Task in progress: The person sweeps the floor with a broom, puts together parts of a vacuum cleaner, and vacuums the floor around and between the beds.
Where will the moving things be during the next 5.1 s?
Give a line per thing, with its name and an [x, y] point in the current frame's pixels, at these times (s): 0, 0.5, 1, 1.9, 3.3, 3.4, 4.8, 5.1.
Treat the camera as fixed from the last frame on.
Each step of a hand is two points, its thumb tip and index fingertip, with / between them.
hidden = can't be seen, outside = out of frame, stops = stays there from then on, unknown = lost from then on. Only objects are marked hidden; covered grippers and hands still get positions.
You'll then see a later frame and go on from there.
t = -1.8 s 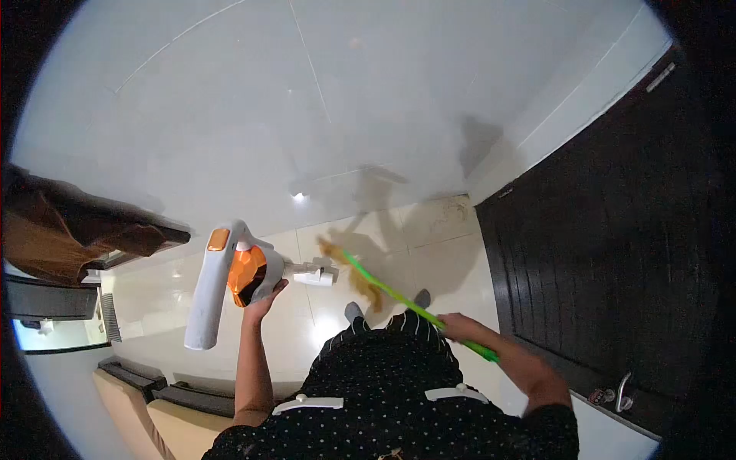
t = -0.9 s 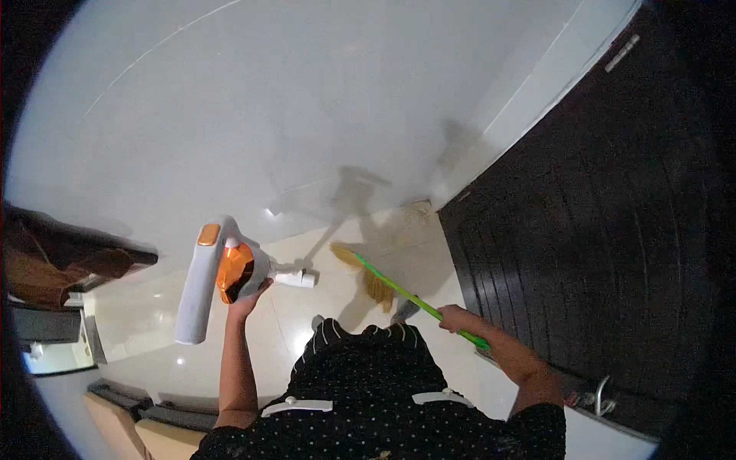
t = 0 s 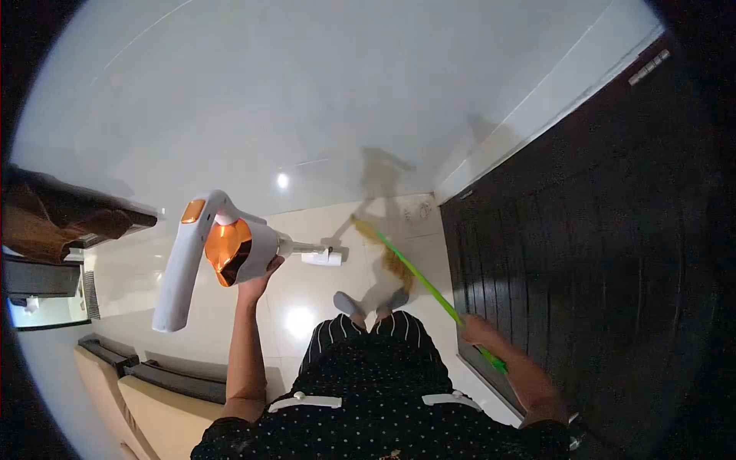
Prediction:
broom with green handle: [406, 263] [435, 268] [375, 274] [389, 251] [456, 178] [465, 172] [526, 94] [526, 94]
white and orange stick vacuum cleaner: [256, 246] [256, 247] [240, 252] [251, 243] [294, 208] [294, 202] [259, 214] [219, 231]
left hand: [280, 259]/[271, 253] [282, 258]/[272, 249] [265, 258]/[254, 251] [276, 259]/[267, 252] [320, 217]/[305, 212] [321, 213]/[305, 206] [277, 229]/[260, 211] [231, 256]/[208, 225]
right hand: [464, 331]/[462, 323] [466, 335]/[468, 327] [408, 318]/[408, 314] [437, 303]/[437, 298] [481, 224]/[486, 228] [486, 213]/[491, 218] [368, 176]/[366, 187] [191, 210]/[146, 150]

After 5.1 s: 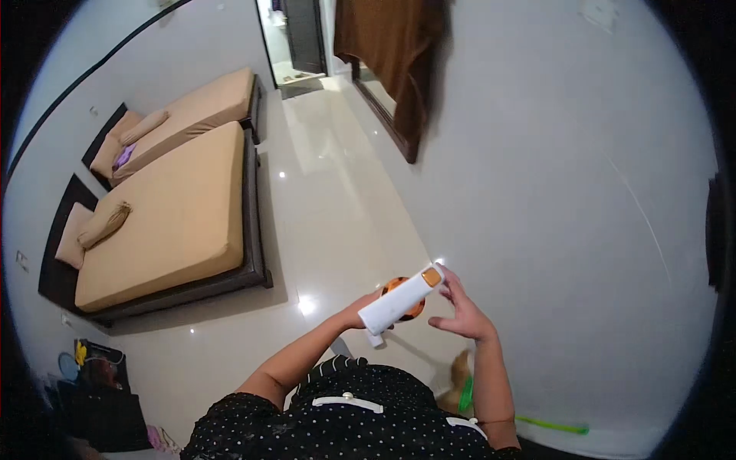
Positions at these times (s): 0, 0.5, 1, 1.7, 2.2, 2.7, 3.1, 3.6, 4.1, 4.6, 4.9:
white and orange stick vacuum cleaner: [400, 300] [323, 236] [341, 135] [294, 97] [289, 69] [277, 45] [269, 42] [268, 46] [286, 63] [294, 66] [295, 68]
left hand: [393, 318]/[396, 288] [334, 261]/[348, 239] [314, 168]/[307, 166] [294, 105]/[308, 106] [288, 78]/[291, 86] [287, 49]/[276, 47] [278, 46]/[266, 45] [269, 73]/[275, 84] [282, 80]/[289, 80] [287, 89]/[295, 88] [286, 96]/[291, 95]
right hand: [431, 321]/[440, 265] [337, 235]/[325, 217] [355, 102]/[362, 98] [295, 86]/[299, 82] [291, 52]/[292, 53] [274, 36]/[272, 40] [261, 36]/[261, 39] [267, 39]/[268, 43] [286, 40]/[286, 45] [291, 43]/[292, 43] [296, 42]/[294, 42]

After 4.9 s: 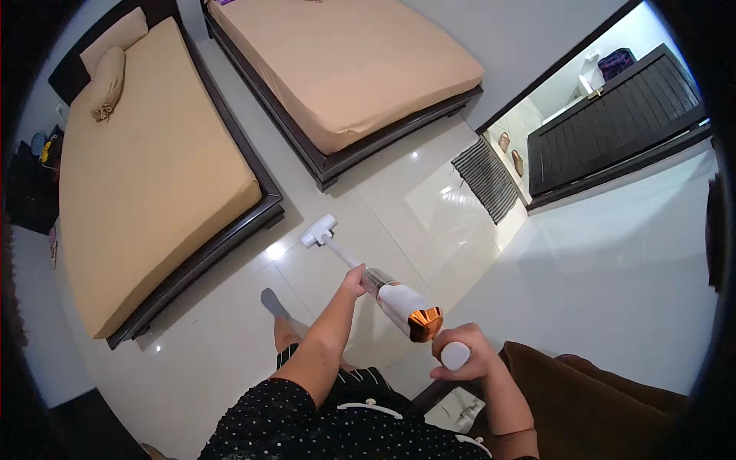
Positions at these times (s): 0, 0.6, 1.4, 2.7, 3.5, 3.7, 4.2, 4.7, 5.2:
white and orange stick vacuum cleaner: [398, 305] [391, 295] [269, 316] [335, 312] [339, 300] [384, 323] [424, 239] [375, 169] [287, 93]
left hand: [360, 261]/[371, 267] [303, 280]/[311, 282] [227, 330]/[237, 327] [254, 327]/[262, 326] [269, 312]/[277, 306] [299, 306]/[309, 308] outside/[602, 426] unknown
right hand: [429, 377]/[438, 355] [515, 258]/[497, 272] [340, 318]/[295, 274] [431, 312]/[376, 312] [427, 321]/[393, 283] [475, 304]/[447, 265] [485, 249]/[469, 209] [428, 177]/[421, 148] [322, 92]/[326, 73]

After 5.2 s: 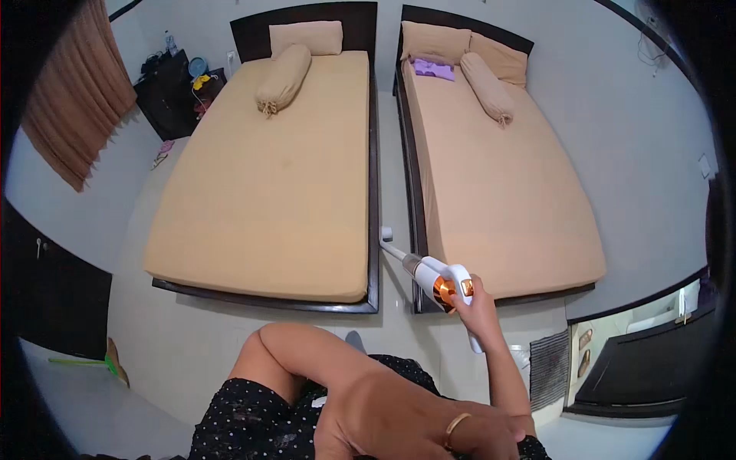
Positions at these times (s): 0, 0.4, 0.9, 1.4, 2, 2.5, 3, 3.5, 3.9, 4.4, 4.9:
white and orange stick vacuum cleaner: [429, 275] [421, 206] [424, 138] [404, 152] [393, 126] [398, 100] [391, 88] [392, 66] [393, 57] [399, 61] [395, 41]
left hand: outside [335, 258]/[518, 254] [424, 134]/[419, 128] [409, 174]/[407, 183] [402, 144]/[398, 147] [410, 112]/[404, 117] [403, 99]/[395, 102] [402, 74]/[395, 78] [402, 64]/[398, 66] [406, 63]/[406, 64] outside
right hand: [454, 297]/[467, 276] [440, 218]/[451, 207] [434, 144]/[442, 135] [401, 166]/[408, 154] [411, 150]/[409, 156] [426, 160]/[430, 163] [398, 133]/[401, 135] [396, 109]/[398, 111] [402, 71]/[400, 76] [400, 63]/[404, 66] [397, 38]/[402, 41]

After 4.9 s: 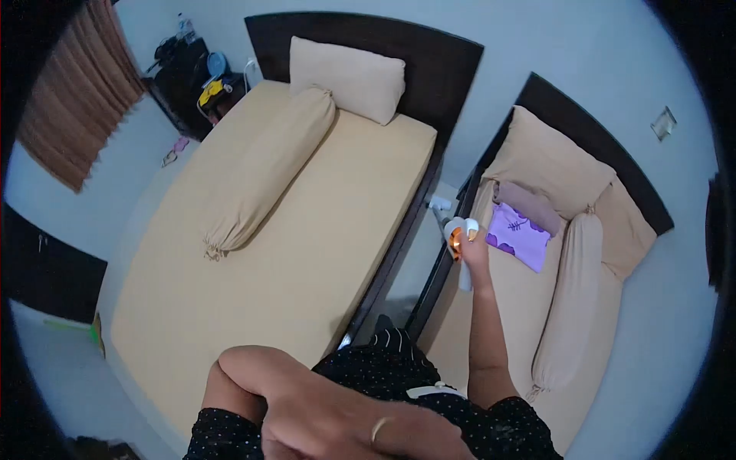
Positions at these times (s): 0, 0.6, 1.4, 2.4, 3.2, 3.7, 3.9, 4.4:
white and orange stick vacuum cleaner: [455, 231] [490, 212] [451, 273] [455, 204] [423, 328] [429, 300] [437, 264] [426, 255]
left hand: outside outside/[557, 431] [309, 356]/[303, 341] [320, 355]/[313, 348] [270, 392]/[264, 383] [299, 376]/[295, 367] [314, 365]/[311, 356] [364, 337]/[366, 330]
right hand: [462, 230]/[473, 232] [502, 213]/[512, 207] [473, 259]/[487, 249] [467, 192]/[478, 183] [449, 324]/[465, 303] [448, 296]/[464, 276] [452, 256]/[465, 238] [427, 250]/[451, 232]

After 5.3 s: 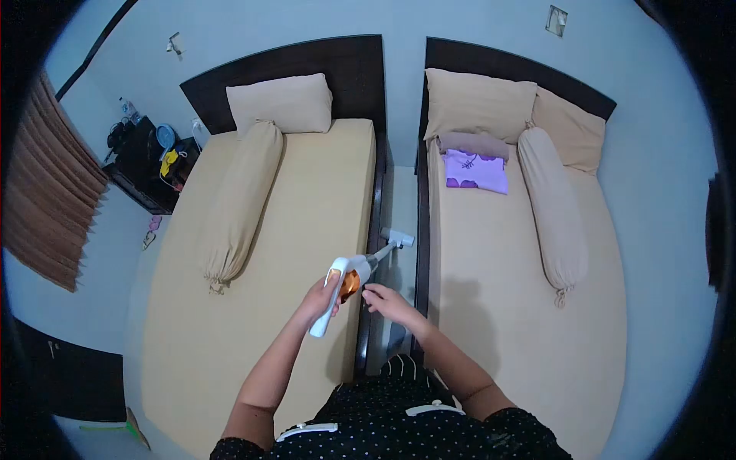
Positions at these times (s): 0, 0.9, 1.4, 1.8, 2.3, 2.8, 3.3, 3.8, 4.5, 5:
white and orange stick vacuum cleaner: [359, 269] [400, 185] [372, 280] [352, 347] [402, 265] [396, 237] [361, 359] [368, 408] [423, 288] [426, 330]
left hand: [337, 272]/[343, 285] [392, 178]/[396, 194] [354, 280]/[361, 298] [329, 357]/[338, 365] [391, 277]/[395, 288] [385, 244]/[389, 258] [337, 364]/[345, 376] [351, 423]/[360, 426] [426, 356]/[414, 331] unknown
right hand: [364, 292]/[361, 289] [408, 282]/[410, 278] [394, 346]/[397, 336] [378, 369]/[383, 358] [412, 339]/[416, 331] [412, 328]/[417, 321] [383, 387]/[388, 376] [368, 421]/[374, 403] [419, 308]/[428, 295] [437, 337]/[449, 316]

